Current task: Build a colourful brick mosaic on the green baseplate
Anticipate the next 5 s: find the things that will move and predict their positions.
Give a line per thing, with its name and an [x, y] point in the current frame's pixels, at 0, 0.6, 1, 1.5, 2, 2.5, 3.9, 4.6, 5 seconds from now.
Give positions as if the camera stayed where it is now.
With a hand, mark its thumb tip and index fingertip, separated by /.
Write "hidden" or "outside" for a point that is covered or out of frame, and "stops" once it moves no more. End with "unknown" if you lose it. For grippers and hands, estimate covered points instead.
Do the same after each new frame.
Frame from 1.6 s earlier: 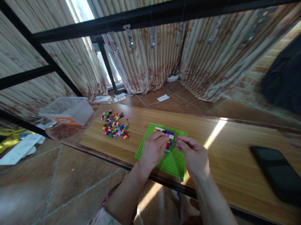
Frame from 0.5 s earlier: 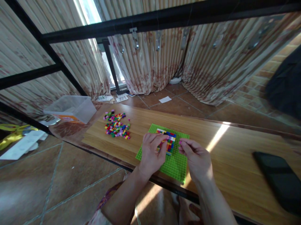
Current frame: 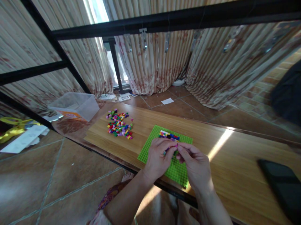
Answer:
left hand: [176, 147]/[178, 146] [175, 146]/[177, 148] [175, 147]/[178, 148] [175, 146]/[177, 148] [175, 147]/[177, 148] [173, 146]/[176, 146] [135, 140]/[138, 140] [168, 147]/[169, 145] [169, 148]/[169, 142]
right hand: [178, 146]/[177, 144] [181, 144]/[179, 144] [177, 143]/[177, 144] [178, 144]/[177, 144] [177, 145]/[178, 144] [178, 146]/[179, 145] [181, 142]/[182, 141] [168, 146]/[169, 141] [173, 145]/[172, 142]

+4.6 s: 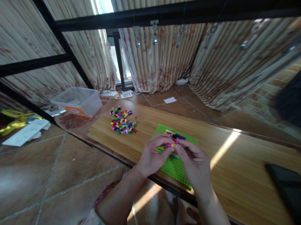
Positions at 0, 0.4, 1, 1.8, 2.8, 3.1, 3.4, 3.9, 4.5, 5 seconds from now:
small purple brick: hidden [180, 144] [191, 143] [180, 144] hidden hidden hidden hidden hidden hidden
small yellow brick: [173, 145] [174, 144] [167, 140] [166, 139] [165, 138] [165, 139] [167, 141] [176, 145] [185, 147] [194, 146]
small magenta brick: [169, 146] [170, 145] [164, 140] [162, 139] [162, 140] [162, 139] [164, 141] [172, 146] [171, 145] [165, 139]
left hand: [176, 147]/[176, 145] [177, 149]/[177, 142] [170, 144]/[170, 137] [168, 142]/[169, 136] [168, 142]/[168, 136] [167, 142]/[168, 136] [169, 144]/[170, 138] [176, 149]/[177, 142] [175, 148]/[175, 143] [167, 141]/[169, 138]
right hand: [176, 146]/[176, 141] [181, 146]/[180, 143] [192, 145]/[193, 140] [184, 147]/[179, 142] [181, 146]/[180, 145] [180, 146]/[181, 145] [181, 146]/[181, 144] [176, 148]/[175, 142] [188, 149]/[188, 142] [191, 145]/[193, 142]

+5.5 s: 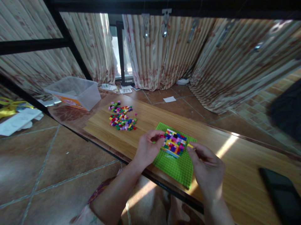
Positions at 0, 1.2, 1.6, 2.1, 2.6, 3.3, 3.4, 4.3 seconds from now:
small yellow brick: [190, 146] [181, 149] stops
small magenta brick: [162, 137] [163, 137] [163, 137] [163, 138] [166, 139] [177, 143] [177, 143] hidden
left hand: [163, 139]/[166, 135] [165, 140]/[167, 136] [164, 140]/[167, 136] [164, 140]/[166, 136] [167, 141]/[171, 136] [176, 146]/[182, 139] [176, 146]/[182, 139] [177, 146]/[186, 140]
right hand: [189, 147]/[190, 144] [182, 150]/[182, 148] [183, 151]/[181, 148] [184, 151]/[180, 150] [186, 151]/[183, 147] [187, 149]/[183, 146] stops

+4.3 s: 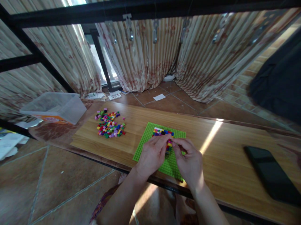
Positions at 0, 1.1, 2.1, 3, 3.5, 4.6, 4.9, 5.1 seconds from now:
left hand: [166, 144]/[172, 136] [158, 139]/[158, 138] [164, 144]/[167, 144] [167, 145]/[170, 141] [166, 144]/[169, 137] [165, 144]/[166, 133] stops
right hand: [174, 144]/[170, 141] [165, 143]/[161, 141] [176, 142]/[172, 137] [176, 141]/[173, 139] [175, 141]/[172, 139] [170, 142]/[167, 139] [172, 142]/[168, 139] [173, 141]/[169, 139]

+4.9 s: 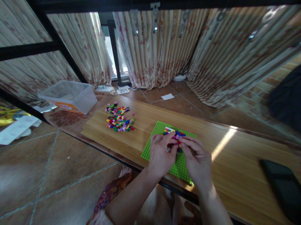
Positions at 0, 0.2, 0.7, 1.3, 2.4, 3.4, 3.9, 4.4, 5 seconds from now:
left hand: [176, 145]/[178, 134] [177, 145]/[178, 134] [176, 145]/[178, 135] [176, 145]/[179, 136] [177, 145]/[178, 136] [175, 146]/[179, 137] [175, 146]/[180, 138] [163, 135]/[165, 129] [125, 128]/[130, 124]
right hand: [183, 143]/[179, 140] [185, 143]/[180, 140] [183, 144]/[178, 140] [181, 142]/[179, 141] [180, 141]/[184, 135] [180, 143]/[184, 135] [179, 142]/[183, 134] [196, 141]/[196, 139] [197, 145]/[198, 145]

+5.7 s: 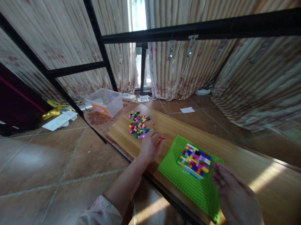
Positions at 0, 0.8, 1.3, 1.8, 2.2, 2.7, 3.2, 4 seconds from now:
left hand: [163, 140]/[165, 141] [198, 158]/[202, 156] [200, 159]/[203, 159] [199, 158]/[200, 161] stops

